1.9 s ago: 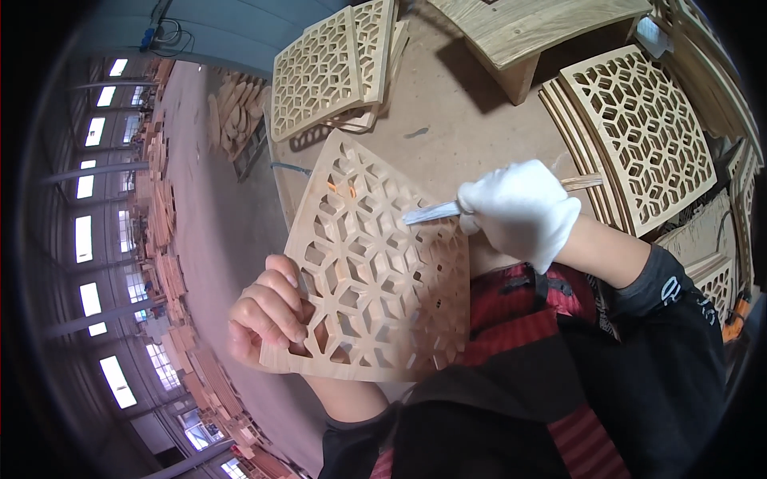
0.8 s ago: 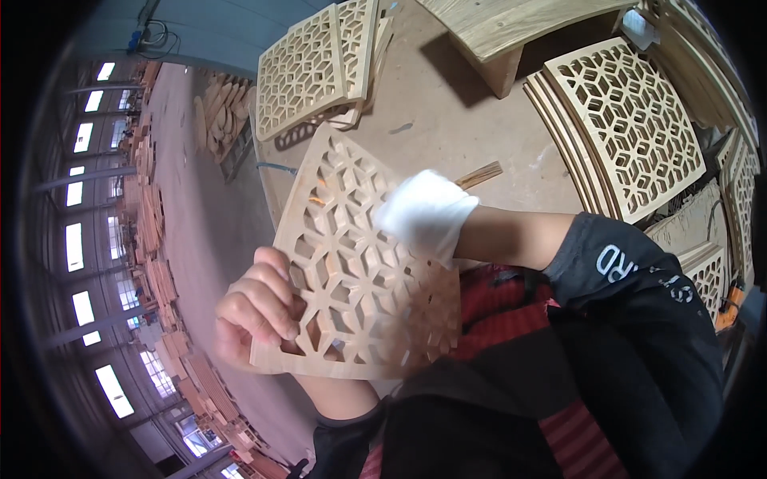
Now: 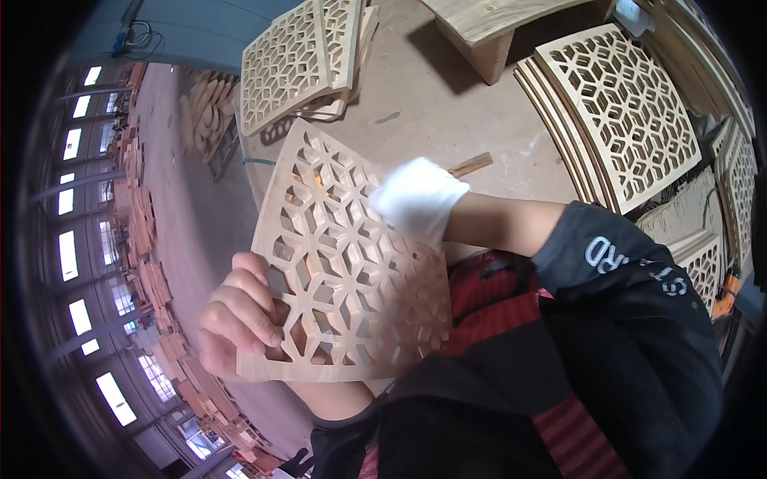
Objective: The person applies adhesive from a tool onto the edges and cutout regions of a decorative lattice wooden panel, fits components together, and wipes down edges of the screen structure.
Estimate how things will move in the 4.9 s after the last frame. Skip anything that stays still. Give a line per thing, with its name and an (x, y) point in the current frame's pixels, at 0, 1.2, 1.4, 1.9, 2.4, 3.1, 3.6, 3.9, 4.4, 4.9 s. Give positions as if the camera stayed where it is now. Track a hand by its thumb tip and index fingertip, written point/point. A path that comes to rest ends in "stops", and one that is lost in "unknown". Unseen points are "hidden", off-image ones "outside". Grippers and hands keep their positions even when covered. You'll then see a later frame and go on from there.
wooden lattice panel: (345, 266) (331, 280) (321, 276) (327, 280) (335, 288) (343, 286) (344, 279) (351, 289) (352, 285) (349, 281)
sandpaper-wrapped wooden stick: (425, 187) (423, 194) (413, 190) (402, 202) (425, 212) (447, 201) (436, 194) (477, 181) (462, 188) (461, 200)
left hand: (202, 327)/(257, 353) (210, 364)/(257, 368) (194, 340)/(240, 356) (229, 217)/(250, 198) (260, 193)/(270, 186) (265, 188)/(278, 183) (273, 158)/(287, 156) (262, 193)/(270, 194) (265, 186)/(273, 182) (265, 184)/(275, 177)
right hand: (402, 210)/(390, 212) (417, 210)/(415, 209) (404, 207)/(401, 205) (381, 230)/(379, 223) (386, 234)/(417, 214) (432, 229)/(432, 228) (409, 222)/(413, 221) (458, 190)/(472, 191) (445, 196)/(452, 193) (446, 212)/(442, 211)

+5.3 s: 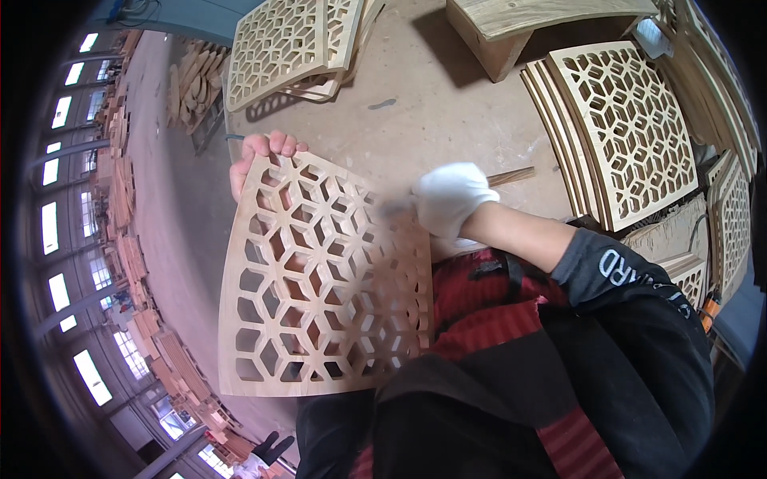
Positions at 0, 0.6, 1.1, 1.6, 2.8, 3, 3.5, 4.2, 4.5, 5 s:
wooden lattice panel: (330, 275) (335, 286) (336, 278) (340, 283) (330, 289) (330, 289) (328, 290) stops
sandpaper-wrapped wooden stick: (453, 192) (452, 201) (446, 192) (456, 194) (462, 199) (459, 200) (456, 195) (455, 206) (453, 206) (428, 205)
left hand: (250, 160)/(262, 154) (248, 168)/(259, 168) (262, 138)/(276, 136) (253, 155)/(268, 153) (242, 176)/(251, 172) (243, 173)/(254, 169) (245, 166)/(255, 163) (245, 171)/(256, 168) (250, 175)/(260, 172) (247, 166)/(262, 163)
right hand: (423, 202)/(428, 205) (424, 220)/(425, 217) (423, 228)/(421, 222) (430, 217)/(430, 212) (433, 206)/(451, 206) (427, 208)/(442, 209) (421, 198)/(437, 205) (440, 226)/(436, 222) (425, 224)/(425, 223) (402, 227)/(403, 225)

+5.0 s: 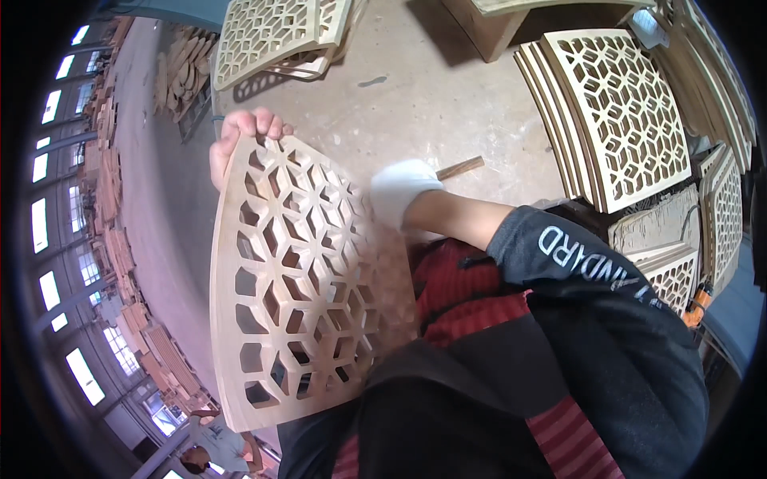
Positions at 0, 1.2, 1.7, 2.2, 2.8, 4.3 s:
wooden lattice panel: (312, 273) (311, 228) (311, 215) (315, 195) (317, 188) (312, 209)
sandpaper-wrapped wooden stick: (419, 183) (416, 153) (470, 162) (480, 143) (471, 136) (439, 164)
left hand: (232, 136)/(247, 133) (206, 361)/(205, 291) (226, 294)/(193, 258) (201, 255)/(177, 202) (147, 338)/(179, 191) (308, 100)/(338, 81)
right hand: (391, 205)/(392, 204) (412, 138)/(412, 168) (440, 158)/(459, 168) (440, 151)/(456, 158) (437, 142)/(442, 144) (404, 158)/(423, 183)

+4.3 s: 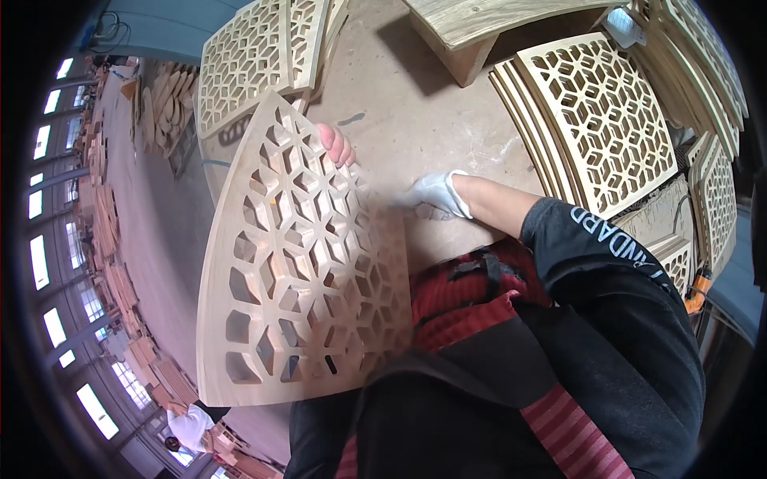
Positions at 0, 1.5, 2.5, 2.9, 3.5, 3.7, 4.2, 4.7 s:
wooden lattice panel: (307, 257) (297, 296) (261, 310) (239, 307) (333, 271) (342, 262) (333, 275) (336, 274)
sandpaper-wrapped wooden stick: (422, 198) (437, 186) (251, 174) (202, 258) (287, 191) (297, 183) (286, 195) (283, 212)
left hand: (289, 154)/(315, 132) (274, 217)/(287, 202) (252, 363)/(189, 291) (201, 298)/(195, 268) (258, 190)/(266, 193) (267, 174)/(269, 175) (249, 190)/(250, 184) (262, 191)/(261, 182)
right hand: (388, 196)/(409, 216) (417, 191)/(430, 196) (239, 220)/(224, 169) (216, 281)/(195, 250) (264, 203)/(263, 184) (282, 192)/(285, 175) (309, 205)/(298, 182) (281, 207)/(293, 223)

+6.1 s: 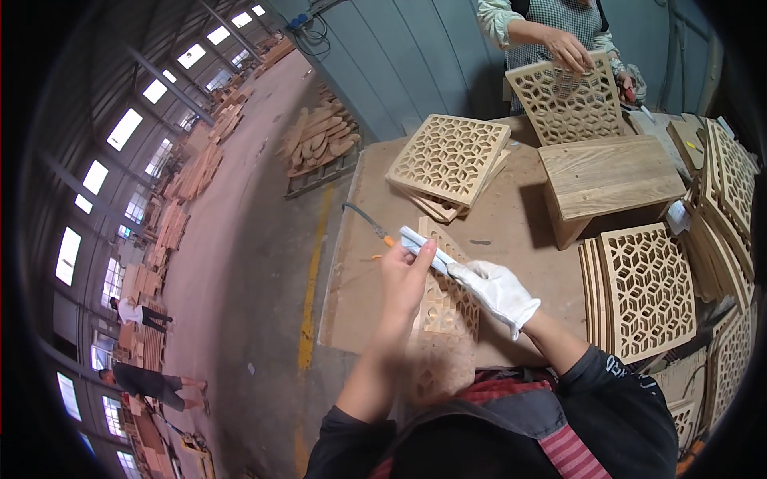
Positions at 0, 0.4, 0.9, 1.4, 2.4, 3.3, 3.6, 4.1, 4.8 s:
wooden lattice panel: (446, 314) (443, 317) (447, 316) (445, 315) (439, 317) stops
sandpaper-wrapped wooden stick: (446, 263) (445, 265) (448, 261) (446, 264) (444, 270) (445, 262) (447, 258) (449, 265) (437, 279)
left hand: (429, 243)/(429, 244) (436, 249)/(438, 250) (428, 240)/(436, 247) (426, 245)/(433, 244) (423, 254)/(434, 250) (432, 247)/(437, 247) (436, 245)/(441, 244) (433, 254)/(440, 249) (421, 264)/(429, 256)
right hand: (455, 273)/(452, 280) (457, 266)/(450, 272) (455, 267)/(458, 269) (452, 269)/(448, 273) (446, 275)/(447, 287) (457, 273)/(451, 264) (459, 273)/(449, 252) (456, 272)/(453, 270) (440, 281)/(447, 266)

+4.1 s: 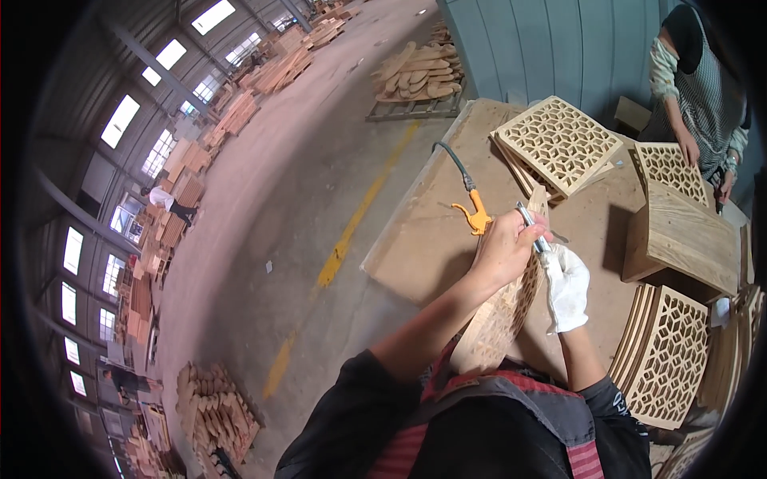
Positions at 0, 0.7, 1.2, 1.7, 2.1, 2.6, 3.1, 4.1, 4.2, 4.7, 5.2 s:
wooden lattice panel: (506, 297) (515, 296) (527, 297) (533, 292) (536, 286) (510, 284) (511, 261) (567, 303) (551, 305) (496, 323) (491, 328)
sandpaper-wrapped wooden stick: (543, 244) (530, 253) (535, 276) (526, 277) (581, 261) (586, 274) (577, 251) (606, 277) (599, 279) (560, 304) (556, 312)
left hand: (536, 227)/(542, 225) (523, 231)/(532, 227) (528, 252)/(534, 255) (528, 265)/(519, 268) (537, 266)/(518, 197) (473, 335)/(446, 283) (476, 245)/(490, 189) (570, 196)/(554, 266) (557, 189)/(541, 261) (521, 228)/(519, 276) (519, 241)/(512, 284)
right hand: (546, 254)/(541, 251) (535, 256)/(542, 244) (543, 262)/(526, 283) (531, 271)/(519, 285) (573, 255)/(566, 255) (584, 269)/(581, 272) (571, 245)/(572, 250) (599, 265)/(599, 275) (587, 270)/(587, 278) (541, 289)/(542, 299) (542, 304)/(542, 308)

